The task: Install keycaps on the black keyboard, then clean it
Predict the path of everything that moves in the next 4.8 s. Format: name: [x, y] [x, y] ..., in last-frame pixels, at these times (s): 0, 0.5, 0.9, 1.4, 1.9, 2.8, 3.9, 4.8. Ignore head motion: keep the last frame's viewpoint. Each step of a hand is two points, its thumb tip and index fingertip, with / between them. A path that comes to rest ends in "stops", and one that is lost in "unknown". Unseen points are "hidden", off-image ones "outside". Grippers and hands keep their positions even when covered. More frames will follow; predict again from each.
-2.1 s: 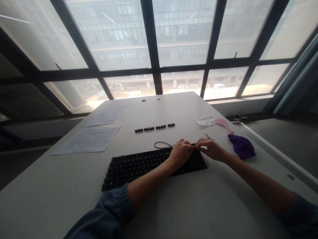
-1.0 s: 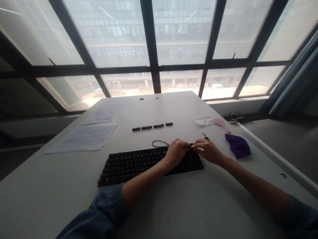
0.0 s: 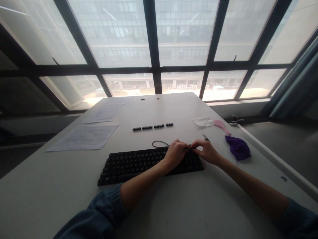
black keycap: [134, 129] [134, 129] [134, 129] [134, 129] [134, 129] [134, 129] [121, 144] [123, 156]
black keycap: [137, 129] [137, 129] [137, 129] [137, 129] [137, 129] [137, 129] [129, 143] [126, 155]
left hand: [188, 150]/[191, 150] [189, 151]/[191, 150] [189, 150]/[191, 151] [189, 156]/[195, 149] [190, 154]/[193, 149] [110, 141]/[112, 139] [121, 144]/[122, 144] [123, 157]/[126, 158]
right hand: [193, 150]/[191, 149] [193, 150]/[192, 151] [194, 151]/[192, 153] [197, 154]/[191, 152] [194, 160]/[190, 146] [166, 135]/[164, 133] [131, 142]/[131, 143] [131, 155]/[129, 159]

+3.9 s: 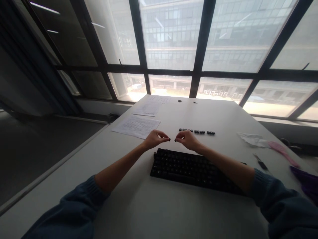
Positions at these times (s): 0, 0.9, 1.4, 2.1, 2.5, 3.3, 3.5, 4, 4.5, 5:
black keycap: [169, 139] [170, 151] [171, 152] hidden hidden hidden hidden hidden hidden hidden
black keycap: [175, 140] [173, 151] [174, 152] hidden hidden hidden hidden hidden hidden hidden
black keycap: [180, 129] [180, 129] [180, 129] [180, 129] [181, 129] [178, 152] [180, 152] [180, 152] hidden hidden
black keycap: [184, 130] [184, 130] [184, 130] [184, 130] [183, 129] [182, 152] [182, 153] [183, 152] hidden hidden
left hand: [170, 139]/[169, 139] [170, 152]/[172, 153] [172, 152]/[172, 155] [176, 131]/[176, 129] [181, 130]/[182, 130] [177, 152]/[179, 151] [178, 153]/[179, 152] [178, 154]/[180, 156] [180, 150]/[180, 152] [187, 131]/[187, 130]
right hand: [176, 139]/[175, 141] [176, 152]/[174, 155] [174, 153]/[176, 157] [185, 129]/[184, 129] [184, 130]/[183, 131] [185, 153]/[183, 154] [185, 154]/[183, 155] [185, 155]/[184, 156] [184, 151]/[184, 154] [190, 130]/[188, 131]

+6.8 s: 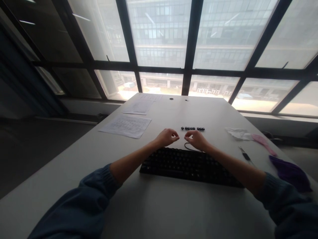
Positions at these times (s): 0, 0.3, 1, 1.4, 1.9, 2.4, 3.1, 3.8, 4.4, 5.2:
black keycap: [182, 128] [182, 128] [184, 145] [184, 150] [185, 150] [185, 151] hidden hidden hidden hidden
black keycap: [186, 128] [186, 128] [188, 146] [188, 150] [188, 151] [188, 151] hidden hidden hidden hidden
black keycap: [189, 128] [189, 128] [189, 128] [189, 128] [189, 128] [189, 128] [189, 128] [189, 128] [194, 149] [195, 151]
black keycap: [191, 128] [191, 128] [191, 128] [191, 128] [191, 128] [191, 128] [191, 128] [191, 128] [198, 150] [198, 151]
left hand: [179, 138]/[178, 139] [183, 129]/[183, 127] [184, 147]/[185, 146] [183, 150]/[185, 149] [183, 151]/[185, 152] [185, 153]/[185, 155] [185, 131]/[186, 131] [188, 130]/[190, 129] [194, 151]/[194, 149] [193, 152]/[195, 154]
right hand: [185, 137]/[184, 139] [187, 127]/[186, 127] [188, 145]/[188, 146] [192, 150]/[188, 152] [190, 151]/[187, 152] [189, 153]/[190, 156] [194, 133]/[192, 133] [193, 129]/[190, 130] [198, 151]/[196, 151] [198, 152]/[197, 156]

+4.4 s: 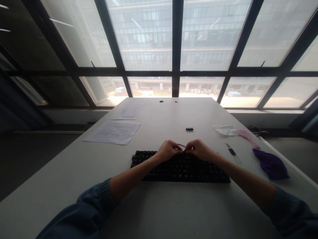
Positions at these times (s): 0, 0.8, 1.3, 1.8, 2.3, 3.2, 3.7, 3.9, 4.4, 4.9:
left hand: [183, 152]/[183, 151] [183, 153]/[185, 155] [183, 154]/[185, 156] [183, 153]/[187, 154] [182, 153]/[184, 154] [182, 155]/[185, 155] [182, 154]/[185, 154] [183, 155]/[185, 154] [182, 155]/[184, 155] [183, 156]/[182, 157]

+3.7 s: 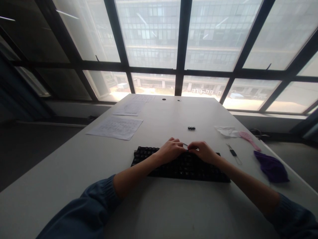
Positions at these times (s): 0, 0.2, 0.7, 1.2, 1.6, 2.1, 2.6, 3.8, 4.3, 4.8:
black keycap: [189, 128] [189, 128] [189, 128] [189, 128] [189, 128] [189, 128] [189, 128] [196, 150] stops
black keycap: [194, 128] [194, 128] [194, 128] [194, 128] [194, 128] [194, 128] [194, 128] [199, 150] stops
left hand: [183, 152]/[186, 153] [184, 153]/[186, 153] [183, 153]/[185, 153] [184, 154]/[183, 155] [191, 160]/[184, 156] [189, 161]/[184, 157] [188, 129]/[189, 125] [195, 151]/[194, 151] [195, 152]/[201, 151] [195, 151]/[197, 151]
right hand: [190, 150]/[187, 151] [189, 150]/[188, 152] [189, 150]/[188, 154] [190, 152]/[187, 155] [187, 163]/[184, 151] [185, 159]/[185, 155] [192, 129]/[190, 127] [201, 151]/[199, 152] [201, 152]/[201, 155] [200, 152]/[200, 155]

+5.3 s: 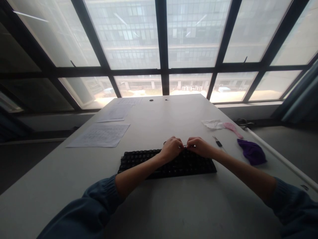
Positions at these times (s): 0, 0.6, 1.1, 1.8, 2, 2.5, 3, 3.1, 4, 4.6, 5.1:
black keyboard: [168, 163] [168, 163] [168, 163] [168, 163] [168, 163] [168, 163] [167, 159] [166, 157] [180, 131] stops
purple cloth: [252, 151] [252, 151] [252, 151] [252, 151] [252, 151] [252, 151] [252, 151] [252, 151] [251, 151] [158, 184] [185, 180]
left hand: [183, 148]/[185, 150] [183, 150]/[184, 150] [184, 153]/[183, 153] [183, 149]/[183, 150] [165, 132]/[168, 127] [120, 172]/[115, 151] [129, 182]/[125, 159] [130, 176]/[126, 156] [161, 149]/[158, 134] [156, 177]/[161, 159] [190, 202]/[198, 181]
right hand: [188, 149]/[188, 151] [191, 147]/[188, 148] [196, 150]/[191, 153] [195, 147]/[190, 151] [202, 140]/[196, 139] [206, 152]/[207, 146] [204, 149]/[205, 143] [201, 148]/[203, 141] [237, 136]/[240, 133] [159, 179]/[156, 159] [192, 199]/[183, 178]

